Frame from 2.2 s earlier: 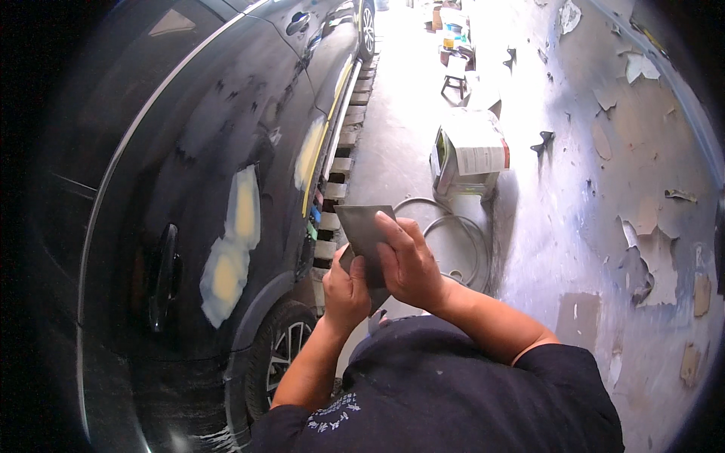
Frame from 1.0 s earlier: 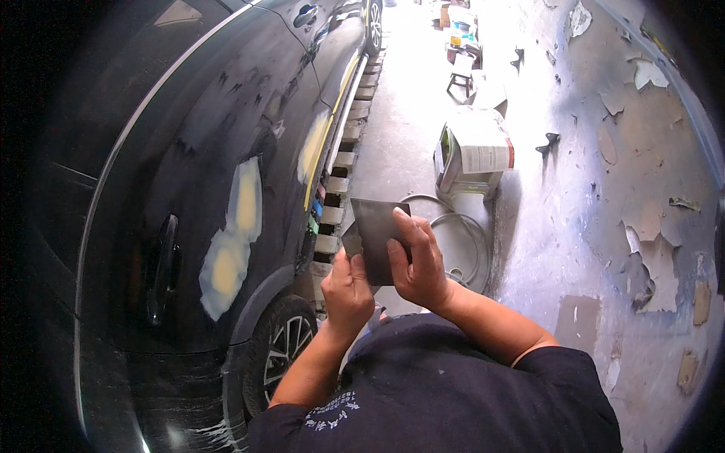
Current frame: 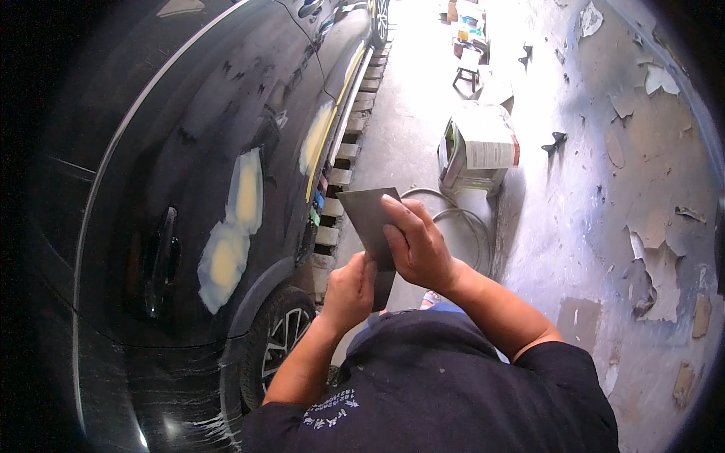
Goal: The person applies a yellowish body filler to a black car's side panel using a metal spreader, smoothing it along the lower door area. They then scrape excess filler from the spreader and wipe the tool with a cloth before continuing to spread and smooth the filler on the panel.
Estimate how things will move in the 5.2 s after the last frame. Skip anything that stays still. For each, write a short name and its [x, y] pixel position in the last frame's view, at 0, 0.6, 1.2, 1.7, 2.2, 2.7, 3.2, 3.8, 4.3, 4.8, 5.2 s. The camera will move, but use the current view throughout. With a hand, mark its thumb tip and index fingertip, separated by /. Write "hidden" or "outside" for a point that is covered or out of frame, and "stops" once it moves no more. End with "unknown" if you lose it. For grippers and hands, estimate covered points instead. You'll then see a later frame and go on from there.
larger dark metal spreader: [373, 223] [363, 222] [419, 215] [420, 218] [419, 225] [440, 238] [439, 204] [392, 146] [392, 100] [427, 72] [424, 72]
smaller smudged metal spreader: [382, 285] [372, 291] [357, 274] [374, 296] [382, 280] [363, 250] [372, 221] [360, 151] [379, 128] [409, 92] [409, 92]
left hand: [371, 260]/[373, 256] [367, 266]/[370, 256] [343, 250]/[348, 258] [387, 251]/[388, 245] [413, 248]/[407, 256] [374, 202]/[382, 210] [350, 191]/[384, 195] [363, 145]/[365, 140] [379, 118]/[370, 111] [411, 87]/[400, 86] [410, 86]/[397, 86]
right hand: [391, 229]/[389, 199] [385, 226]/[380, 193] [429, 208]/[435, 171] [432, 213]/[436, 179] [430, 223]/[429, 187] [449, 234]/[446, 200] [447, 199]/[453, 172] [398, 149]/[410, 121] [399, 103]/[409, 76] [431, 77]/[432, 55] [432, 82]/[428, 54]

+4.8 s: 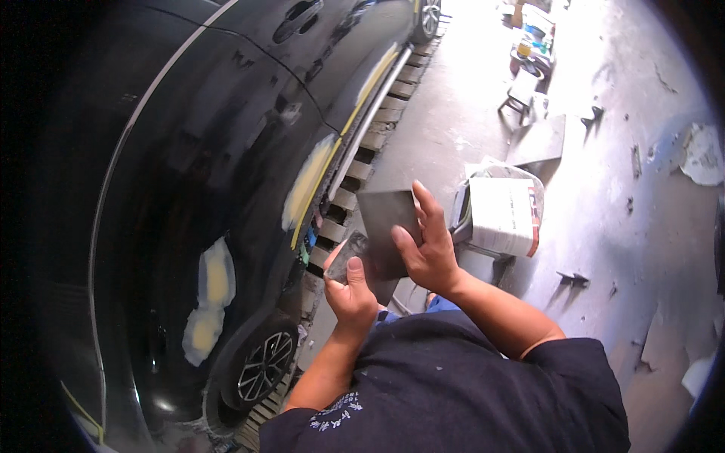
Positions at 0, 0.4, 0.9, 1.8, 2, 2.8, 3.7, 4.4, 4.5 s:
larger dark metal spreader: [390, 229] [377, 244] [332, 244] [318, 270] [309, 271] [298, 268] [309, 257] [379, 279] [382, 278]
smaller smudged metal spreader: [355, 263] [353, 265] [348, 292] [337, 310] [342, 320] [337, 319] [320, 293] [301, 293] [298, 292]
left hand: [356, 260]/[348, 243] [353, 260]/[344, 243] [333, 272]/[330, 253] [320, 285]/[328, 273] [324, 286]/[327, 273] [318, 286]/[320, 272] [298, 281]/[297, 262] [285, 278]/[286, 260] [285, 277]/[283, 261]
right hand: [395, 235]/[412, 190] [392, 249]/[390, 213] [351, 246]/[339, 209] [335, 271]/[312, 247] [330, 277]/[305, 258] [319, 269]/[293, 251] [334, 264]/[316, 244] [376, 273]/[368, 229] [377, 275]/[368, 231]

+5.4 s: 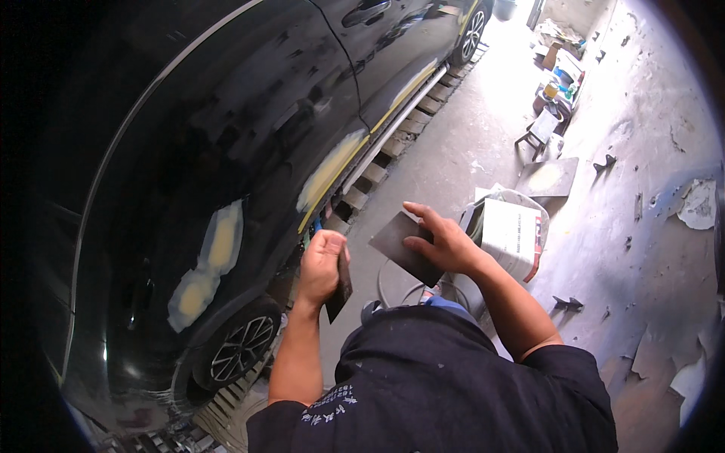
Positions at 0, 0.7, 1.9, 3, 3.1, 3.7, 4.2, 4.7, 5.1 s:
larger dark metal spreader: [408, 247] [405, 269] [371, 244] [314, 205] [318, 207] [320, 221] [371, 258] [421, 237] [438, 239]
smaller smudged metal spreader: [339, 283] [352, 306] [367, 287] [339, 244] [343, 245] [347, 260] [386, 238] [436, 230] [451, 234]
left hand: [337, 234]/[344, 243] [376, 269]/[376, 272] [363, 243]/[353, 260] [295, 216]/[304, 218] [301, 217]/[310, 221] [306, 231]/[317, 236] [356, 247]/[362, 263] [318, 276]/[299, 244] [339, 259]/[315, 230]
right hand: [411, 242]/[408, 204] [406, 269]/[392, 227] [404, 229]/[407, 199] [361, 268]/[357, 228] [360, 269]/[355, 227] [368, 276]/[362, 223] [391, 228]/[391, 195] [436, 219]/[438, 197] [454, 224]/[454, 205]

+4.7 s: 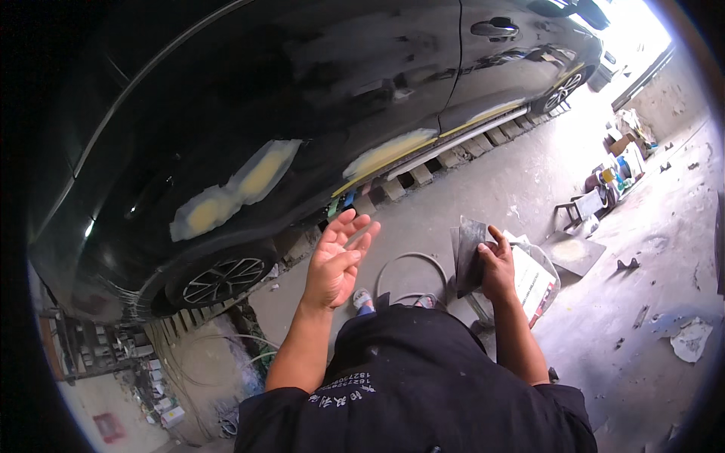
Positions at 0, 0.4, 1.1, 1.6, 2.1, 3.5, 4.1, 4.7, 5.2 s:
larger dark metal spreader: [458, 256] [469, 264] [463, 255] [447, 254] [448, 255] [434, 256] [437, 258] [441, 257] [456, 221]
smaller smudged metal spreader: [473, 256] [482, 265] [473, 254] [458, 249] [458, 252] [443, 252] [447, 255] [451, 256] [463, 217]
left hand: [360, 252]/[354, 212] [388, 245]/[377, 207] [312, 230]/[291, 216] [235, 186]/[198, 186] [226, 183]/[207, 186] [212, 182]/[198, 199] [206, 229]/[204, 225] [163, 230]/[166, 249] [183, 219]/[185, 239]
right hand: [479, 246]/[488, 227] [490, 257]/[496, 240] [479, 246]/[482, 230] [463, 243]/[469, 226] [464, 245]/[470, 230] [448, 246]/[452, 229] [453, 250]/[457, 234] [457, 251]/[462, 236] [468, 212]/[469, 201]

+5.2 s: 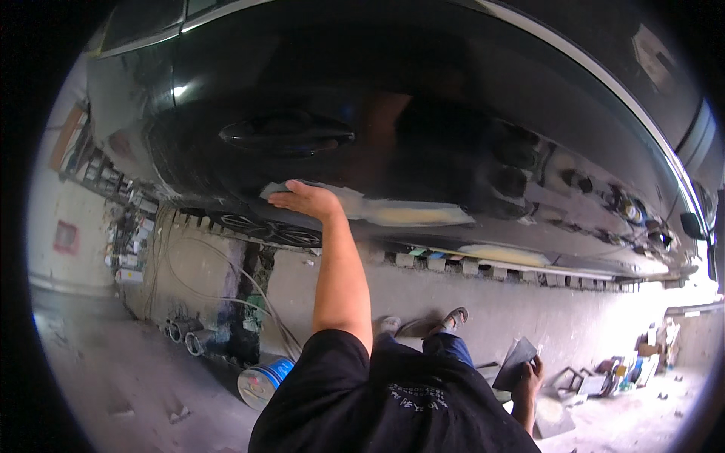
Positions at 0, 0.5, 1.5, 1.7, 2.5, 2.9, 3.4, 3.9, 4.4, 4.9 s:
larger dark metal spreader: [511, 362] [539, 331] hidden hidden hidden hidden hidden hidden [539, 372] [593, 362]
smaller smudged metal spreader: [518, 364] [547, 329] [563, 336] [568, 338] [563, 343] [555, 344] [540, 369] [536, 368] [545, 374] [595, 366]
left hand: [288, 181]/[272, 196] [356, 199]/[346, 210] [340, 217]/[338, 215] [377, 216]/[371, 213] [478, 202]/[450, 214] [432, 215]/[396, 208] [364, 181]/[323, 180] [355, 186]/[325, 183] [553, 306]/[546, 307] [606, 347]/[605, 343]
right hand: [525, 365]/[531, 354] [552, 324]/[555, 319] [565, 338]/[569, 332] [571, 339]/[575, 333] [567, 345]/[571, 340] [557, 346]/[563, 341] [543, 374]/[549, 368] [543, 372]/[547, 365] [553, 376]/[558, 373] [601, 367]/[604, 362]

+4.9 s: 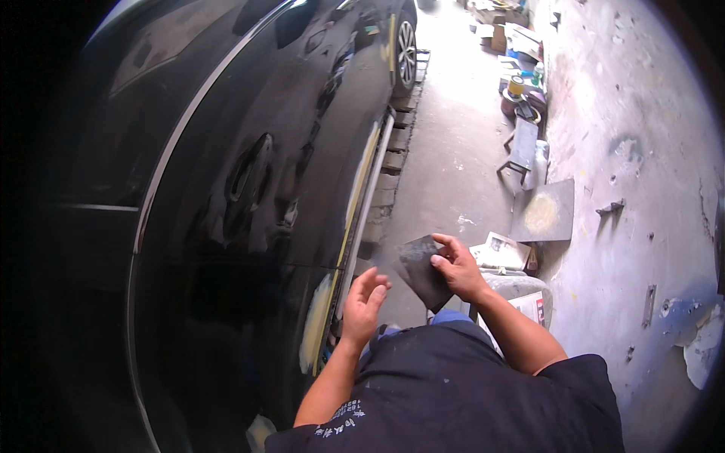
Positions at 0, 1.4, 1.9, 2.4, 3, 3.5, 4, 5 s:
larger dark metal spreader: [417, 277] [421, 118] [453, 79] [451, 46] [461, 33] [467, 22] [449, 12] [446, 8]
smaller smudged metal spreader: [427, 268] [462, 136] [472, 69] [463, 36] [484, 22] [487, 15] [469, 14] [457, 8]
left hand: [379, 286]/[379, 275] [405, 98]/[421, 93] [443, 70]/[459, 72] [451, 34]/[454, 39] [458, 30]/[450, 22] [462, 18]/[452, 14] [443, 8]/[442, 7] [439, 3]/[438, 3]
right hand: [433, 259]/[433, 239] [469, 140]/[457, 128] [479, 83]/[472, 62] [469, 38]/[468, 34] [479, 20]/[480, 23] [486, 17]/[482, 13] [475, 18]/[469, 13] [463, 12]/[458, 8]

